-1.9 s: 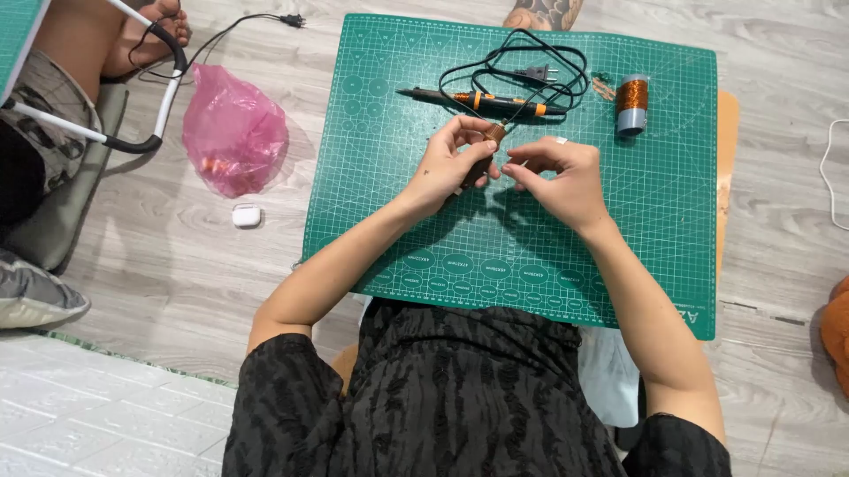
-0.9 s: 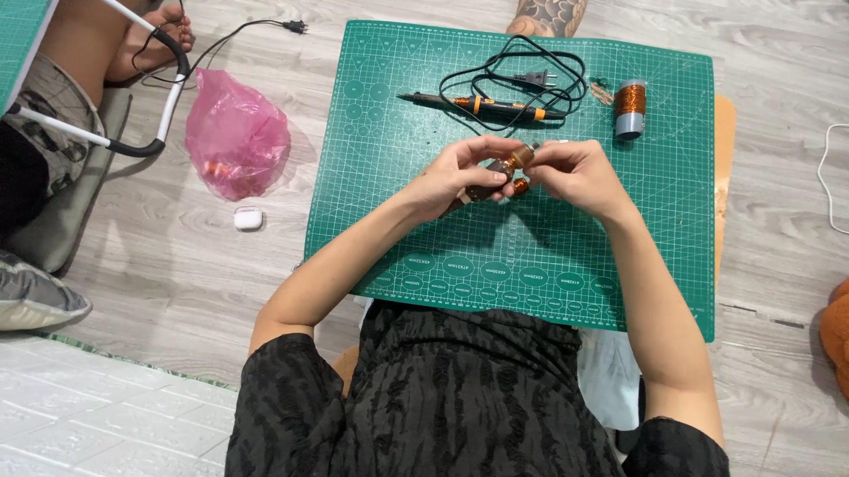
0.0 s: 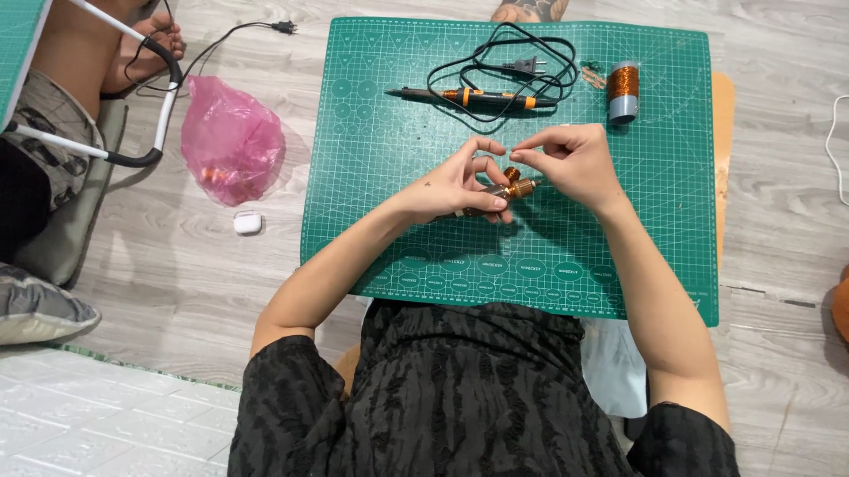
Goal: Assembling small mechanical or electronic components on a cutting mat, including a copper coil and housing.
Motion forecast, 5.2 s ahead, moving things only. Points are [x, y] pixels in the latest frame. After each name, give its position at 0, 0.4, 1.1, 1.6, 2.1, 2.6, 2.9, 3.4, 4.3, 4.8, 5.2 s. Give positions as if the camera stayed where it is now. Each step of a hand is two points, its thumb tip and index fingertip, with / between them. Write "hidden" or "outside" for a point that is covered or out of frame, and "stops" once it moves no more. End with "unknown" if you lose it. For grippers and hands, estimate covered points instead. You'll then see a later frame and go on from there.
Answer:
dark-handled tool wound with copper wire: [501, 193] [492, 179] [475, 157] [484, 156] [496, 190] [485, 171] [479, 150] [489, 162] [481, 149] [486, 155] [487, 172]
small copper wire coil: [512, 174] [512, 174] [512, 174] [512, 174] [512, 174] [512, 174] [512, 174] [512, 174] [515, 181] [533, 178] [533, 178]
left hand: [500, 203]/[507, 150] [495, 185]/[503, 158] [491, 173]/[487, 139] [493, 163]/[494, 139] [493, 205]/[507, 179] [482, 182]/[493, 160] [479, 162]/[484, 135] [491, 177]/[496, 144] [478, 158]/[486, 135] [490, 167]/[493, 136] [478, 179]/[494, 162]

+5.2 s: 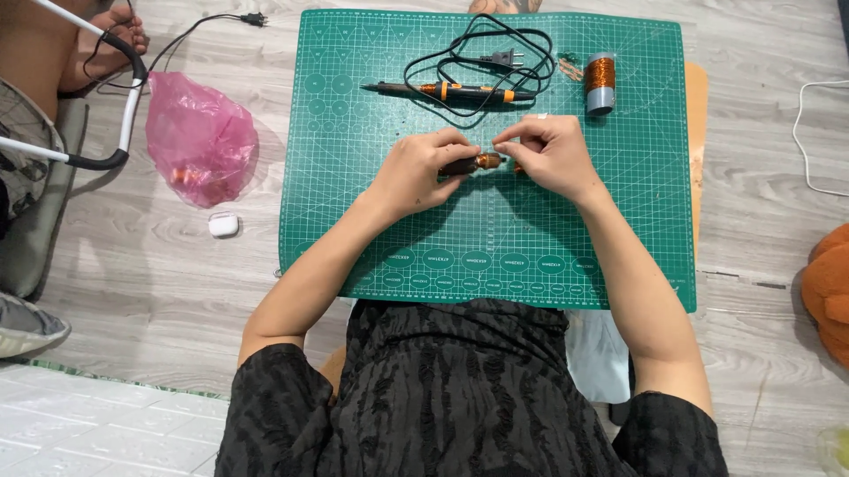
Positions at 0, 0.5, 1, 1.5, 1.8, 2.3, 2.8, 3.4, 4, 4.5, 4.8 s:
dark-handled tool wound with copper wire: [468, 164] [459, 142] [472, 159] [469, 160] [460, 143] [467, 154] [468, 162] [464, 145] [465, 144] [471, 173] [461, 163]
left hand: [460, 171]/[476, 154] [460, 151]/[464, 127] [475, 172]/[482, 140] [463, 169]/[478, 152] [456, 153]/[466, 132] [470, 166]/[477, 136] [466, 172]/[477, 152] [465, 154]/[469, 125] [466, 151]/[472, 124] [468, 183]/[480, 161] [460, 172]/[471, 152]
right hand: [500, 149]/[496, 143] [494, 156]/[486, 152] [506, 150]/[493, 145] [493, 152]/[492, 154] [494, 154]/[491, 157] [506, 158]/[490, 160] [495, 152]/[490, 156] [493, 155]/[487, 162] [497, 153]/[493, 160] [498, 145]/[496, 148] [491, 155]/[488, 162]

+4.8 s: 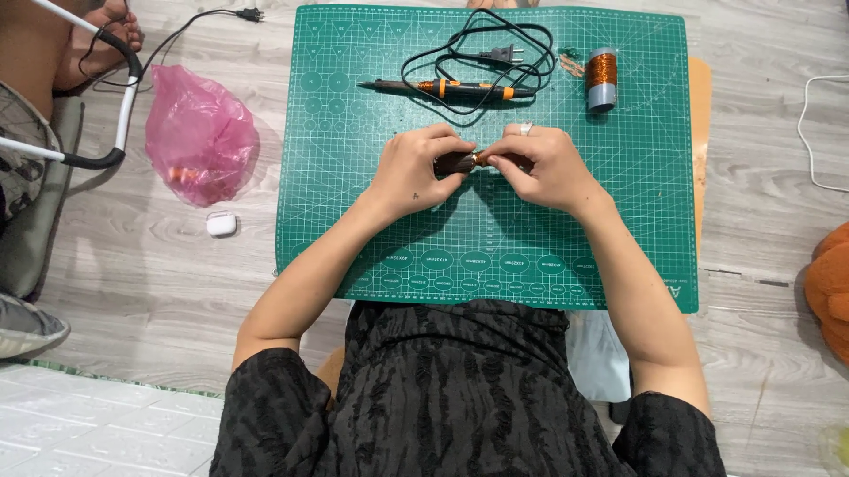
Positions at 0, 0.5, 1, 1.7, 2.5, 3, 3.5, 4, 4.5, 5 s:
dark-handled tool wound with copper wire: [460, 163] [459, 148] [468, 153] [467, 165] [454, 139] [467, 161] [471, 178] [463, 147] [471, 162] [468, 161]
left hand: [460, 171]/[470, 151] [456, 157]/[466, 133] [468, 163]/[475, 133] [458, 172]/[470, 157] [459, 141]/[465, 123] [473, 173]/[478, 145] [457, 181]/[472, 172] [456, 155]/[469, 138] [477, 168]/[484, 146] [458, 169]/[472, 153]
right hand: [490, 155]/[487, 161] [493, 156]/[486, 164] [499, 156]/[486, 160] [491, 153]/[493, 156] [485, 152]/[480, 153] [508, 157]/[490, 157] [494, 160]/[492, 166] [491, 162]/[483, 170] [504, 158]/[487, 154] [496, 155]/[491, 162]

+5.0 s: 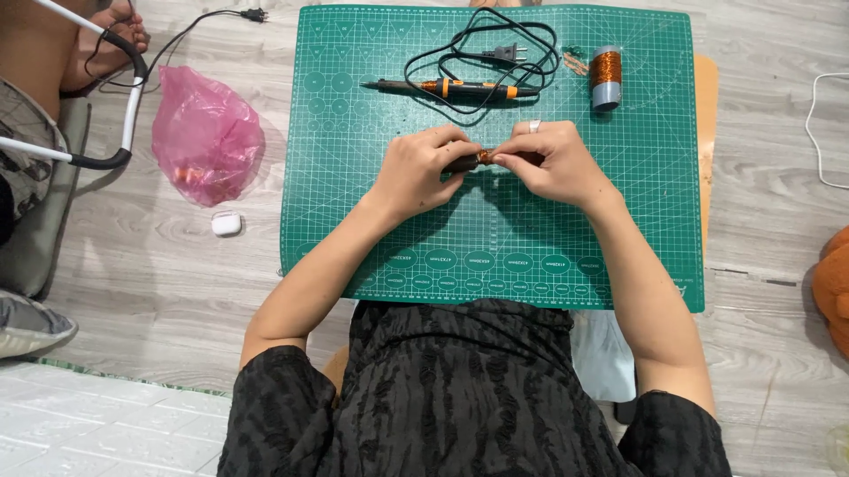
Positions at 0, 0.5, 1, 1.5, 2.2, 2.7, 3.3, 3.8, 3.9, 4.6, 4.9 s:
dark-handled tool wound with copper wire: [470, 160] [468, 148] [476, 171] [472, 163] [466, 146] [479, 168] [465, 165] [461, 154] [461, 151] [460, 138] [471, 153]
left hand: [460, 168]/[474, 152] [461, 153]/[474, 138] [480, 176]/[489, 161] [464, 163]/[477, 156] [460, 154]/[472, 138] [482, 180]/[490, 151] [461, 172]/[473, 155] [453, 162]/[467, 146] [453, 161]/[466, 141] [460, 144]/[463, 121] [471, 165]/[479, 136]

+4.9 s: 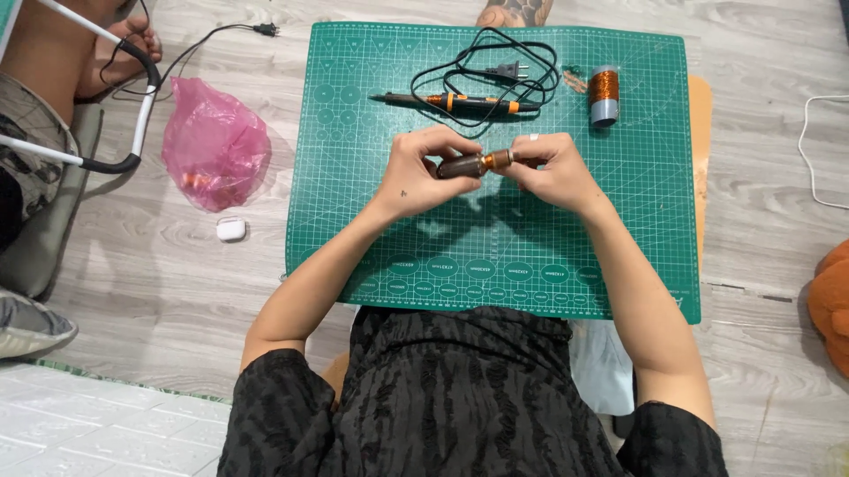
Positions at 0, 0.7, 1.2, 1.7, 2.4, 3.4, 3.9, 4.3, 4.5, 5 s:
dark-handled tool wound with copper wire: [474, 164] [474, 171] [475, 153] [479, 149] [489, 173] [494, 196] [472, 166] [467, 152] [464, 148] [463, 142]
left hand: [474, 176]/[481, 148] [468, 179]/[479, 161] [472, 164]/[476, 136] [481, 159]/[482, 132] [490, 179]/[493, 160] [491, 202]/[496, 186] [470, 176]/[481, 147] [466, 165]/[470, 143] [464, 163]/[467, 139] [474, 151]/[474, 126]

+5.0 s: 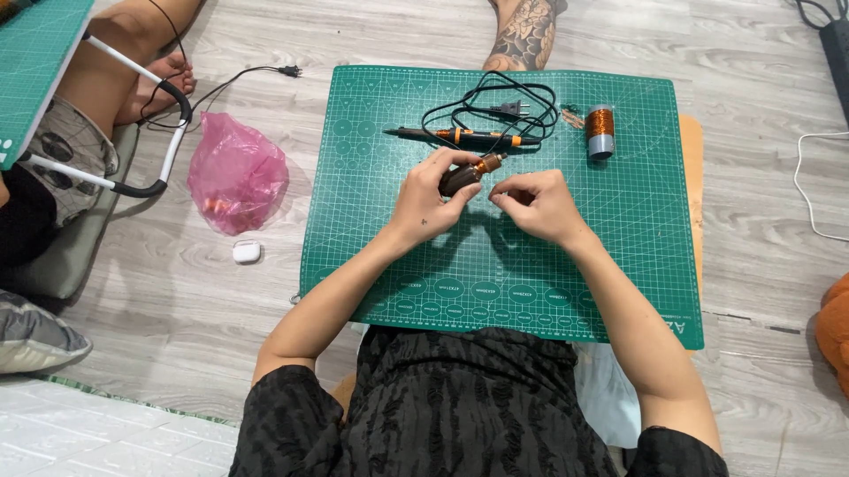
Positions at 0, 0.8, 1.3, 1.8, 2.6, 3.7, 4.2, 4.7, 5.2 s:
dark-handled tool wound with copper wire: [468, 174] [489, 210] [489, 215] [488, 216] [474, 207] [467, 176] [484, 203] [487, 223] [486, 218]
left hand: [479, 182]/[479, 160] [497, 221]/[504, 200] [495, 226]/[505, 206] [492, 229]/[497, 204] [478, 220]/[487, 197] [474, 182]/[475, 167] [493, 210]/[499, 191] [485, 237]/[494, 187] [486, 230]/[500, 204]
right hand: [498, 198]/[493, 199] [506, 199]/[504, 200] [507, 199]/[499, 197] [503, 199]/[495, 195] [496, 193]/[497, 199] [499, 192]/[484, 195] [527, 198]/[491, 188] [505, 178]/[501, 178] [507, 181]/[502, 183]

